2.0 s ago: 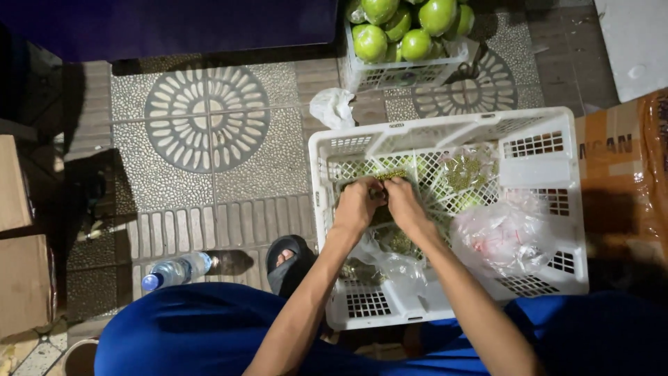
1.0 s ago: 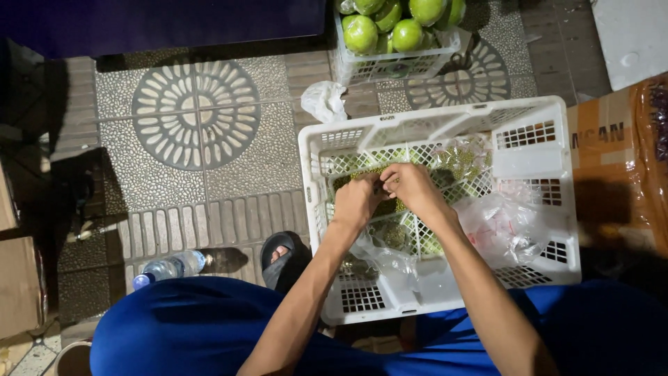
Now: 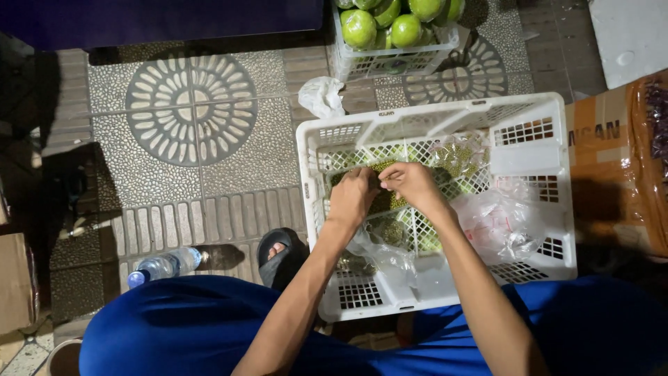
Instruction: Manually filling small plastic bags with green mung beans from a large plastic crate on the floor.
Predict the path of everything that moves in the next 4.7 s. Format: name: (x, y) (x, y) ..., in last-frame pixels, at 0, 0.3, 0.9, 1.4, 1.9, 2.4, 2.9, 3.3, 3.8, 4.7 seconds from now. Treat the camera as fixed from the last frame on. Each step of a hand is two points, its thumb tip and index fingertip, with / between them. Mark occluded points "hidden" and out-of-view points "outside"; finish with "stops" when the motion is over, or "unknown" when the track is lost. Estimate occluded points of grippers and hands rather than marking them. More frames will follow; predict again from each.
left hand: (377, 194)/(371, 180) (375, 195)/(371, 181) (378, 189)/(375, 179) (384, 188)/(383, 171) (381, 195)/(382, 183) (382, 195)/(379, 182) (382, 194)/(377, 183) (375, 195)/(374, 181) (371, 195)/(372, 181) (368, 193)/(367, 179)
right hand: (384, 188)/(381, 177) (391, 186)/(383, 181) (410, 189)/(399, 187) (385, 199)/(380, 192) (387, 187)/(384, 175) (389, 186)/(382, 177) (388, 185)/(382, 178) (393, 185)/(387, 183) (389, 196)/(383, 196) (393, 196)/(384, 194)

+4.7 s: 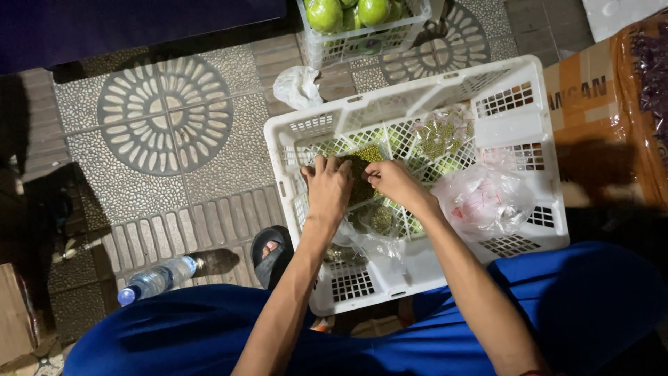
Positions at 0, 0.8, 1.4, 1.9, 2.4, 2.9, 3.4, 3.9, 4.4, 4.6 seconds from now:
small clear plastic bag of mung beans: (353, 175) (359, 158) (385, 162) (414, 165) (439, 149) (446, 140) (455, 146) (389, 160) (369, 186) (372, 192)
left hand: (351, 182)/(348, 168) (359, 162)/(360, 141) (381, 154)/(378, 124) (427, 160)/(420, 150) (445, 145)/(444, 133) (434, 147)/(451, 131) (450, 150)/(459, 143) (394, 151)/(392, 156) (374, 182)/(361, 182) (379, 182)/(368, 183)
right hand: (374, 183)/(366, 182) (373, 164)/(376, 148) (387, 165)/(386, 158) (499, 169)/(495, 155) outside outside outside/(666, 193) (611, 198)/(597, 188) (435, 211)/(422, 205) (384, 198)/(378, 189)

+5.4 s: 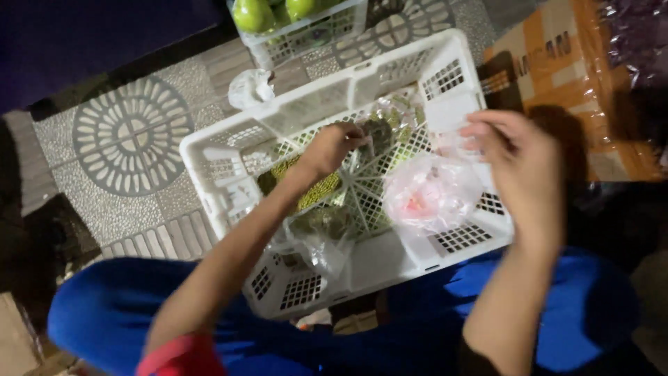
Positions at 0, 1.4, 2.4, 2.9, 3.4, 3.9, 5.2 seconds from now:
small clear plastic bag of mung beans: hidden hidden (293, 198) (286, 188) stops
left hand: (363, 143)/(366, 148) (349, 166)/(343, 144) (293, 198)/(293, 197) (287, 195)/(285, 174) (292, 190)/(292, 187) (298, 192)/(281, 192) (290, 188)/(283, 183)
right hand: (478, 128)/(473, 120) (616, 148)/(603, 137) (312, 210)/(296, 195) (298, 185)/(294, 183) (319, 182)/(315, 177) (304, 176)/(295, 170) (301, 182)/(298, 177)

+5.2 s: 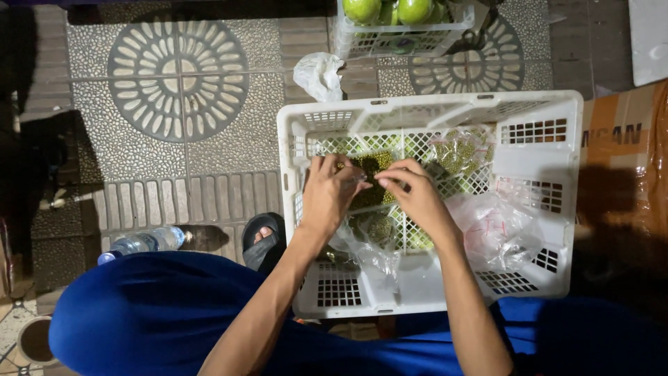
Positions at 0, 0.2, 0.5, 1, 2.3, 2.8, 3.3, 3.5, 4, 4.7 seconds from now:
small clear plastic bag of mung beans: (364, 181) (354, 179) (349, 183) (361, 180) (363, 176) (353, 174) (361, 176) stops
right hand: (382, 184)/(379, 178) (379, 185)/(374, 175) (370, 199)/(362, 170) (369, 181)/(364, 168) (374, 180)/(365, 172) (367, 183)/(361, 169) (369, 187)/(362, 179) (371, 186)/(363, 176) (380, 170)/(370, 165) (369, 175)/(364, 167)

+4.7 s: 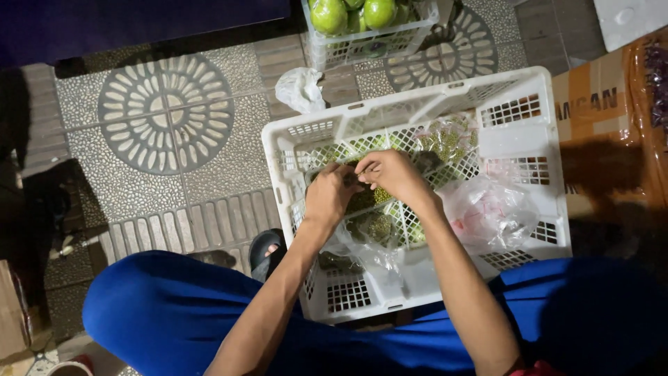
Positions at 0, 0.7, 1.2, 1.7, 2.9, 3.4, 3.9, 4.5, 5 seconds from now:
small clear plastic bag of mung beans: (355, 180) (351, 180) (352, 178) (360, 182) (374, 178) (364, 186) (363, 195) (370, 181) (381, 176)
left hand: (362, 189)/(355, 175) (354, 192)/(349, 177) (355, 189)/(348, 173) (361, 187)/(360, 176) (376, 174)/(373, 172) (361, 185)/(364, 185) (366, 186)/(365, 192) (364, 187)/(368, 183) (382, 177)/(382, 167)
right hand: (360, 178)/(354, 171) (377, 175)/(369, 178) (371, 192)/(364, 183) (377, 186)/(368, 184) (382, 183)/(379, 180) (367, 194)/(365, 191) (368, 194)/(364, 193) (380, 187)/(374, 185) (390, 177)/(384, 174)

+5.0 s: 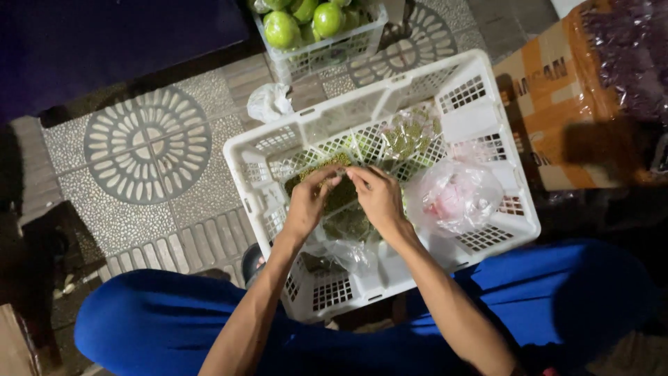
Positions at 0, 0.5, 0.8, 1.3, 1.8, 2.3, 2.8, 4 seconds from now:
small clear plastic bag of mung beans: (342, 173) (364, 167) (380, 157) (386, 142) hidden hidden hidden hidden
left hand: (341, 173)/(342, 165) (367, 165)/(366, 162) (378, 156)/(381, 156) (383, 137)/(383, 133) (430, 153)/(436, 151) (439, 197)/(450, 177) (440, 188)/(451, 185) (386, 184)/(394, 184)
right hand: (353, 173)/(347, 171) (429, 153)/(421, 144) (640, 158)/(619, 159) (632, 194)/(616, 185) (598, 199)/(581, 189) (593, 205)/(575, 195) (582, 209)/(567, 197) (535, 200)/(525, 190)

